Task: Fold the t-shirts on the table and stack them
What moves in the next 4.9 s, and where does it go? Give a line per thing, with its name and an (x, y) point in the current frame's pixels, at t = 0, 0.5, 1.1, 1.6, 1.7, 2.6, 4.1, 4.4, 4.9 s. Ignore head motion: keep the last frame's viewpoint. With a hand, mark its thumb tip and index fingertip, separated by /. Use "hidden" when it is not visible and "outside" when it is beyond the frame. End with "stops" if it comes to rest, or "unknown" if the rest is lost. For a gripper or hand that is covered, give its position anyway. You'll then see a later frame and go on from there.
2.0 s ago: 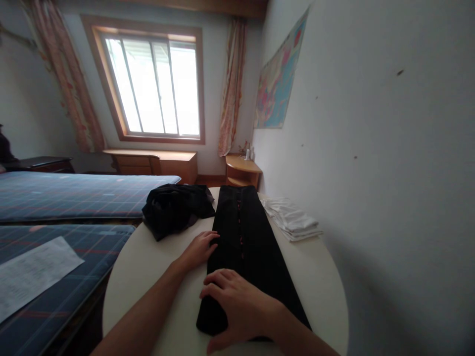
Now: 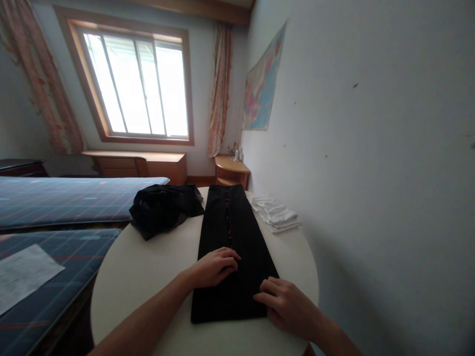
black t-shirt with red print: (234, 252) (236, 252) (235, 252) (233, 250) (233, 251) (235, 251) (233, 257) (233, 260) (229, 239)
left hand: (233, 270)/(238, 274) (235, 275)/(242, 278) (238, 286)/(243, 252) (234, 296)/(250, 264) unknown
right hand: (273, 304)/(255, 302) (258, 267)/(252, 261) (233, 230)/(231, 226) (225, 220)/(224, 214) (225, 220)/(225, 214) (252, 310)/(240, 274) (282, 314)/(266, 310) (282, 294)/(267, 287) (249, 226)/(246, 215)

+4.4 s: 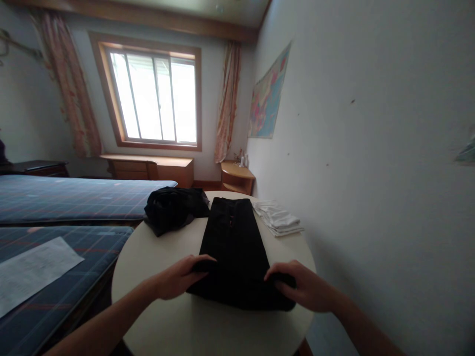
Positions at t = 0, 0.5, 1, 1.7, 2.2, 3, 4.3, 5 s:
black t-shirt with red print: (236, 255) (233, 239) (232, 239) (230, 281) (231, 277) (232, 255) (231, 259) (228, 259)
left hand: (206, 271)/(216, 263) (213, 223)/(212, 214) (205, 272)/(214, 270) (206, 277)/(215, 265) (203, 277)/(209, 269) (218, 207)/(221, 204) (229, 225)/(227, 218) (215, 223)/(211, 216)
right hand: (279, 286)/(266, 280) (252, 228)/(249, 217) (252, 272)/(246, 270) (248, 279)/(244, 272) (251, 276)/(250, 270) (252, 208)/(248, 204) (234, 220)/(238, 217) (241, 222)/(247, 217)

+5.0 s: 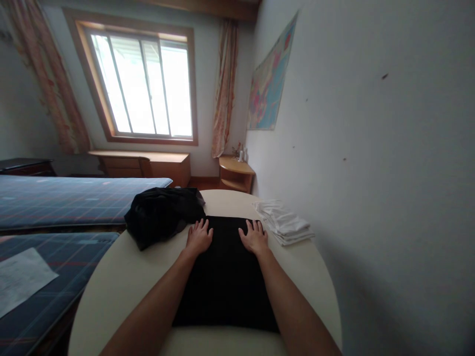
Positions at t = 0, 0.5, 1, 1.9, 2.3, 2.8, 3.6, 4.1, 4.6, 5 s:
black t-shirt with red print: (226, 274) (229, 276) (230, 277) (232, 272) (230, 293) (229, 293) (226, 293) (227, 296) (239, 301) (265, 258)
left hand: (211, 230)/(207, 221) (214, 227)/(215, 217) (212, 225)/(214, 219) (202, 222)/(210, 215) (187, 265)/(201, 257) (178, 318)/(196, 308) (217, 266)/(216, 249) (206, 254)/(206, 252) (210, 250)/(212, 242) (215, 263)/(215, 248)
right hand: (241, 229)/(248, 221) (243, 228)/(247, 220) (250, 227)/(250, 222) (258, 224)/(253, 217) (270, 264)/(257, 249) (276, 326)/(256, 299) (228, 282)/(233, 256) (225, 276)/(232, 255) (230, 267)/(231, 257) (260, 230)/(264, 223)

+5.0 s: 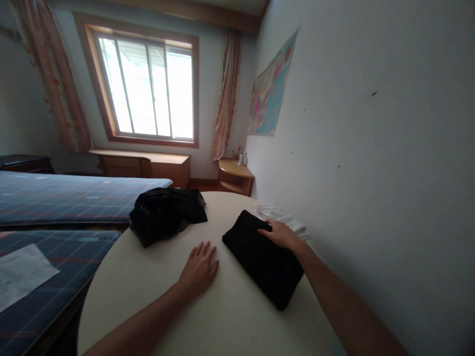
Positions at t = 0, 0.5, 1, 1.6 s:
black t-shirt with red print: (263, 257) (270, 219) (279, 221) (283, 216)
right hand: (259, 230)/(263, 224) (264, 198)/(270, 195) (281, 205)/(286, 204) (266, 210)/(269, 207)

